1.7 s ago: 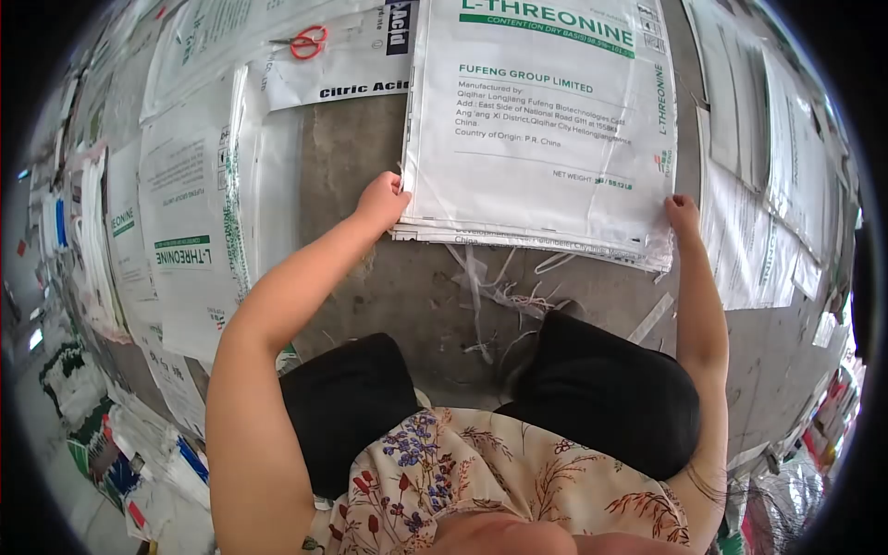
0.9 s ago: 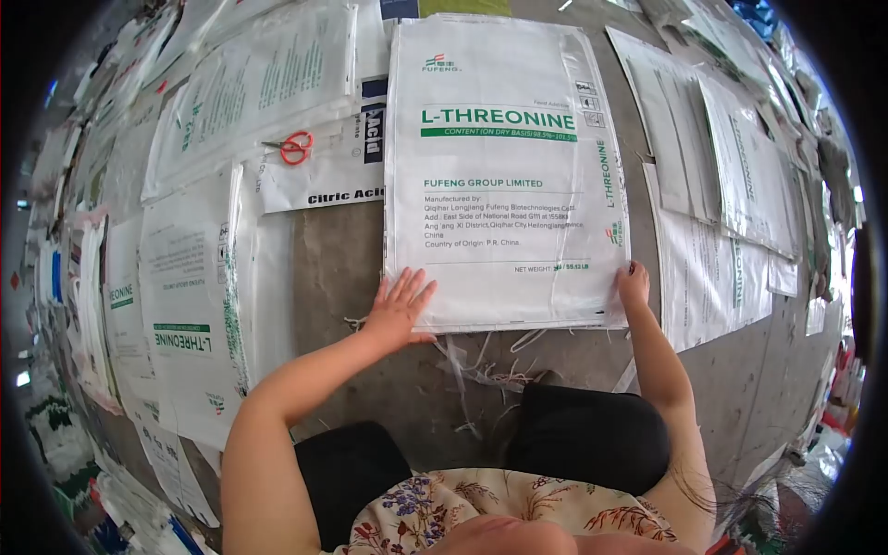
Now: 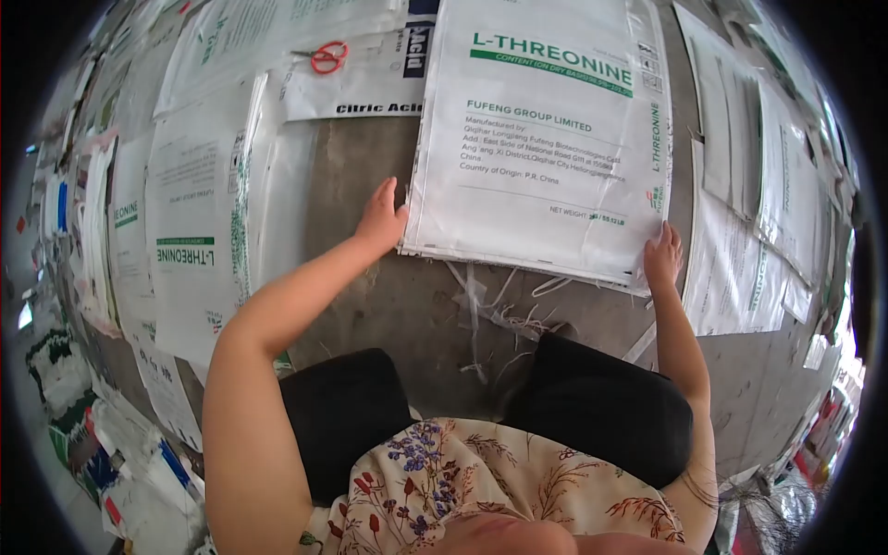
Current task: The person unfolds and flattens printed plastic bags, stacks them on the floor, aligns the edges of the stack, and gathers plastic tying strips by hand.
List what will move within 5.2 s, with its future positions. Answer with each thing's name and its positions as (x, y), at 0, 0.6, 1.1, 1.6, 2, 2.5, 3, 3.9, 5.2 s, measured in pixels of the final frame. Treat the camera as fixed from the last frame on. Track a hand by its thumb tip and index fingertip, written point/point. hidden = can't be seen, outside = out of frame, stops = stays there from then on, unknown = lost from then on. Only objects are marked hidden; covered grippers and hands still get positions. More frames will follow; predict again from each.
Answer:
white L-threonine bag with full front print: (544, 122) (535, 120) (533, 81) (537, 92) (695, 71) (559, 46) (548, 84) (697, 118) (557, 117)
white L-threonine bag with low-set print: hidden hidden (486, 177) (429, 167) (521, 124) (499, 146) (485, 183) (465, 94) (291, 129)
left hand: (407, 206)/(398, 179) (403, 217)/(405, 209) (405, 196)/(416, 191) (458, 160)/(478, 165) (425, 222)/(415, 200) (422, 229)/(413, 209) (443, 166)/(458, 170) (294, 95)/(296, 82) (401, 221)/(404, 209)
right hand: (650, 240)/(666, 221) (493, 262)/(492, 230) (577, 164)/(574, 165) (524, 228)/(526, 212) (749, 197)/(749, 189) (622, 193)/(611, 168) (564, 212)/(562, 198) (753, 210)/(755, 179) (530, 244)/(506, 220)

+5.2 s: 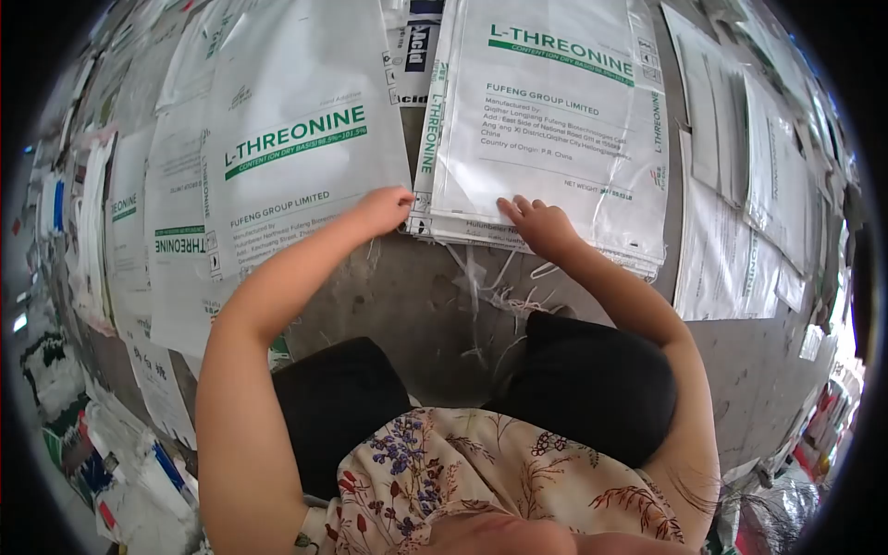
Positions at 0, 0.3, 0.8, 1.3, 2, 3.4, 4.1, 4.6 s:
white L-threonine bag with full front print: (552, 104) (551, 110) (562, 107) (561, 104) (688, 92) (614, 105) (658, 103) (661, 121)
white Fufeng bag with mostly blank middle: hidden hidden hidden hidden (533, 95) (497, 122) (521, 105) (527, 109)
left hand: (404, 203)/(407, 193) (412, 207)/(412, 197) (419, 193)/(419, 191) (451, 189)/(448, 185) (432, 187)/(431, 177) (437, 207)/(449, 185) (424, 166)/(407, 163) (438, 223)/(445, 200)
right hand: (529, 224)/(506, 201) (509, 237)/(487, 218) (513, 237)/(487, 220) (500, 247)/(496, 205) (739, 172)/(737, 162) (666, 166)/(657, 157) (709, 193)/(711, 182) (710, 192)/(714, 181)

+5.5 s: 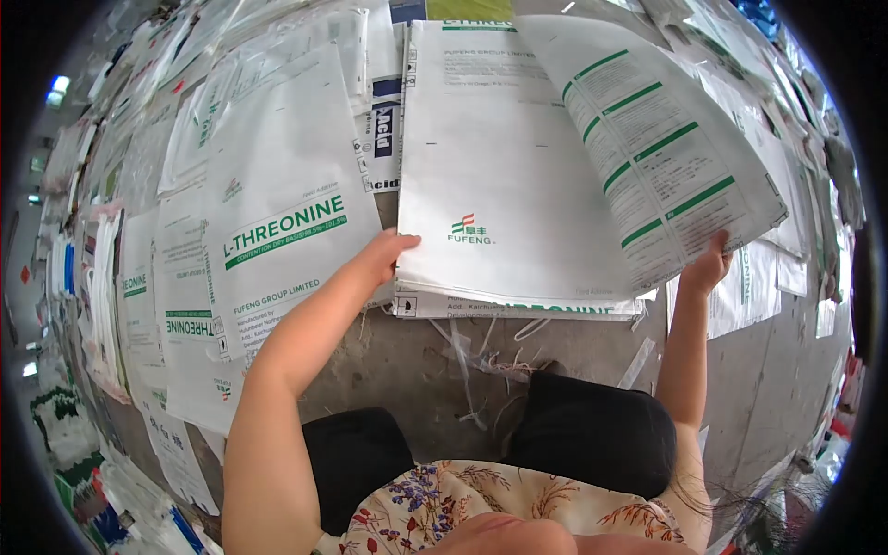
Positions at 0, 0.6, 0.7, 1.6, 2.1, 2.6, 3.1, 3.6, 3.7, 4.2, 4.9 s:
white L-threonine bag with full front print: (652, 153) (636, 133) (635, 134) (621, 124) (589, 124) (576, 135) (586, 135) (586, 127) (582, 127) (585, 127) (580, 154)
white Fufeng bag with mostly blank middle: (499, 164) (542, 173) (532, 173) (418, 170) (281, 201) stops
thin bunch of white L-threonine bags: hidden (428, 175) (428, 175) (428, 175) (428, 175) (428, 175) (448, 198) (430, 204) (430, 206) (443, 214) (465, 210)
left hand: (418, 235)/(418, 232) (482, 219)/(481, 184) (464, 225)/(458, 199) (274, 202)/(270, 193) (195, 304)/(194, 298) (203, 303)/(194, 299) (417, 288)/(402, 285) (429, 253)/(423, 245) (449, 250)/(445, 241) (458, 250)/(455, 240) (447, 300)/(434, 271)
right hand: (720, 230)/(720, 220) (710, 223)/(708, 215) (707, 223)/(706, 214) (702, 218)/(700, 209) (678, 211)/(677, 202) (648, 214)/(649, 200) (657, 216)/(658, 203) (666, 221)/(670, 209) (664, 222)/(668, 210) (666, 224)/(672, 211) (640, 207)/(636, 195)

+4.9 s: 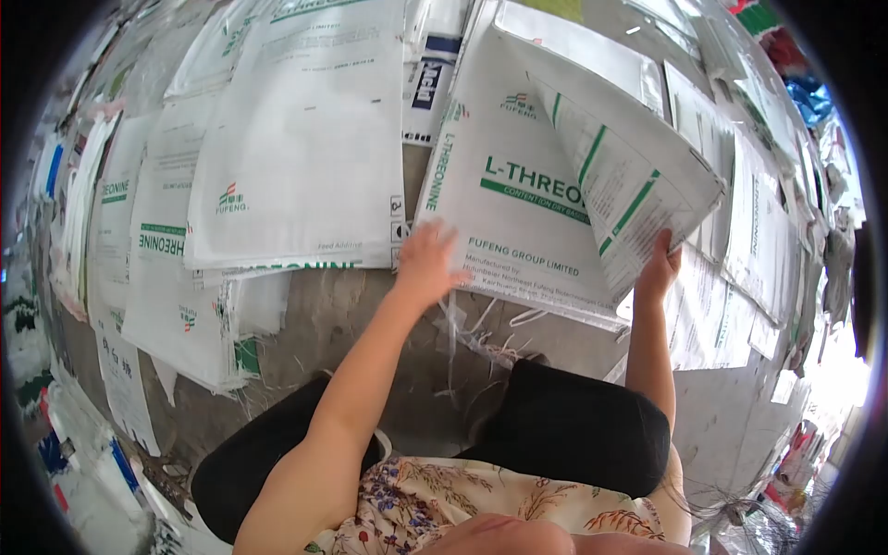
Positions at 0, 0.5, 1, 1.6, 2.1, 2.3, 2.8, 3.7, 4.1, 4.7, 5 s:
white L-threonine bag with full front print: (624, 166) (664, 165) (599, 149) (601, 159) (660, 198) (661, 199) (655, 194) (670, 217) (672, 272) (669, 293) (671, 291)
thin bunch of white L-threonine bags: (520, 173) (520, 173) (520, 173) (499, 171) (600, 157) (613, 167) (542, 180) (543, 184) (578, 174) (599, 166) (584, 160)
left hand: (458, 269)/(452, 235) (450, 272)/(460, 258) (448, 229)/(416, 197) (425, 230)/(431, 221) (517, 254)/(548, 225) (521, 260)/(546, 226) (420, 242)/(414, 232) (434, 235)/(431, 235) (474, 211)/(479, 186) (550, 265)/(567, 223) (565, 266)/(574, 230)
right hand: (666, 231)/(663, 219) (715, 262)/(716, 251) (626, 260)/(623, 231) (603, 277)/(589, 254) (684, 318)/(683, 297) (676, 326)/(675, 301) (671, 325)/(670, 297) (689, 342)/(688, 317) (673, 401)/(680, 382) (663, 415)/(668, 405) (665, 415)/(669, 407)

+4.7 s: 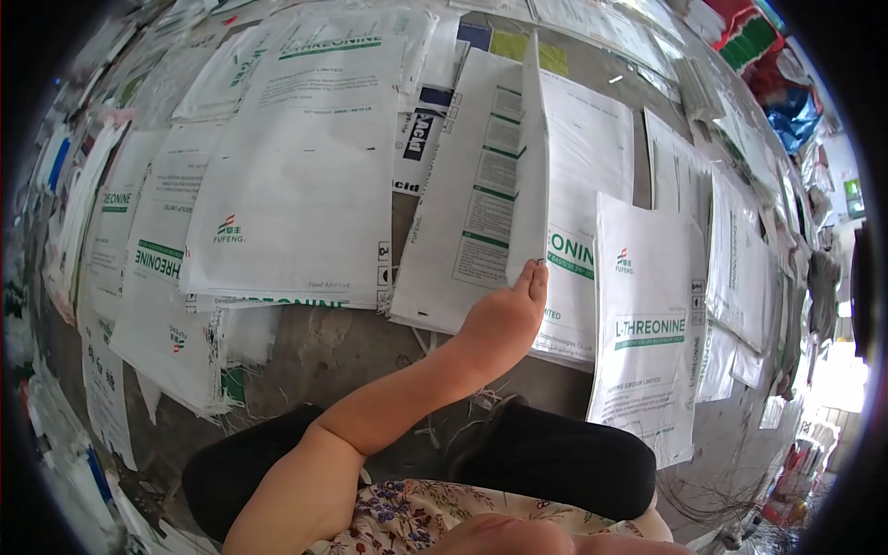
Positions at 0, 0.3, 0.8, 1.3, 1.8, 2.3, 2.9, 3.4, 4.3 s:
thin bunch of white L-threonine bags: (562, 215) (559, 210) (553, 199) (548, 194) (546, 200) (548, 221) (554, 227) (563, 227) (558, 205)
thick stack of white L-threonine bags: (472, 208) (472, 208) (472, 208) (472, 208) (472, 208) (472, 208) (472, 208) (494, 218) (480, 197)
left hand: (522, 306)/(538, 268) (538, 309)/(547, 275) (575, 317)/(571, 283) (555, 358)/(561, 350) (566, 350)/(570, 340) (541, 344)/(551, 295) (532, 322)/(542, 292) (483, 310)/(480, 308) (522, 323)/(524, 297)
right hand: (645, 450)/(649, 440) (646, 451)/(650, 442) (603, 340)/(597, 329) (561, 287)/(556, 288) (569, 264)/(559, 264) (586, 263)/(568, 265) (579, 293)/(563, 292) (560, 291)/(554, 290) (569, 305)/(564, 307)

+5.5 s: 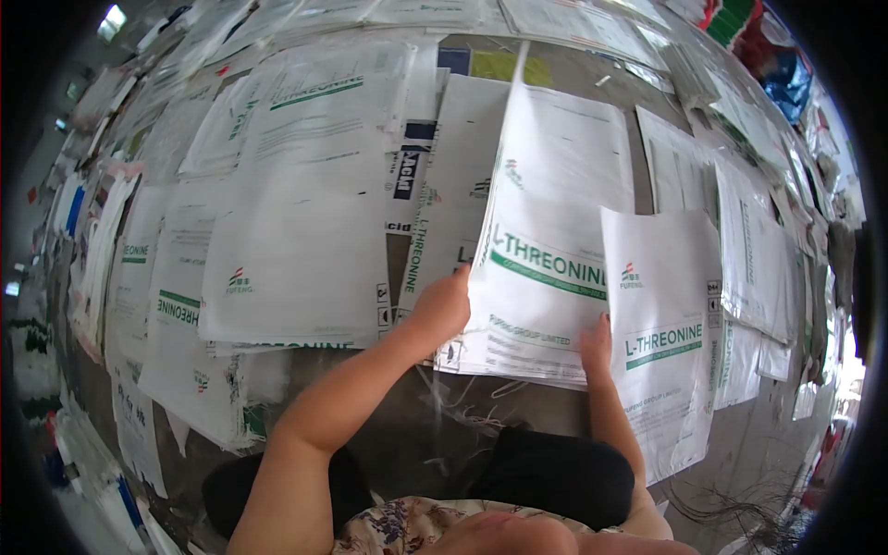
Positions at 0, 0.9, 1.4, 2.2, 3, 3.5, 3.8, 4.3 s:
thin bunch of white L-threonine bags: (544, 236) (300, 237) (307, 229) (307, 239) (302, 217) stops
thick stack of white L-threonine bags: (458, 208) (458, 208) (458, 208) (458, 208) (532, 266) (534, 268) (535, 268) (530, 236)
left hand: (463, 290)/(466, 271) (206, 313)/(210, 308) (208, 302)/(205, 298) (209, 289)/(204, 278) (408, 303)/(393, 293) (421, 290)/(414, 289) (424, 289)/(416, 288) (456, 233)/(452, 216)
right hand: (586, 332)/(603, 313) (443, 325)/(448, 317) (404, 305)/(413, 282) (396, 367)/(390, 353) (619, 387)/(629, 380) (608, 345)/(622, 353) (614, 342)/(619, 346) (607, 338)/(609, 327)

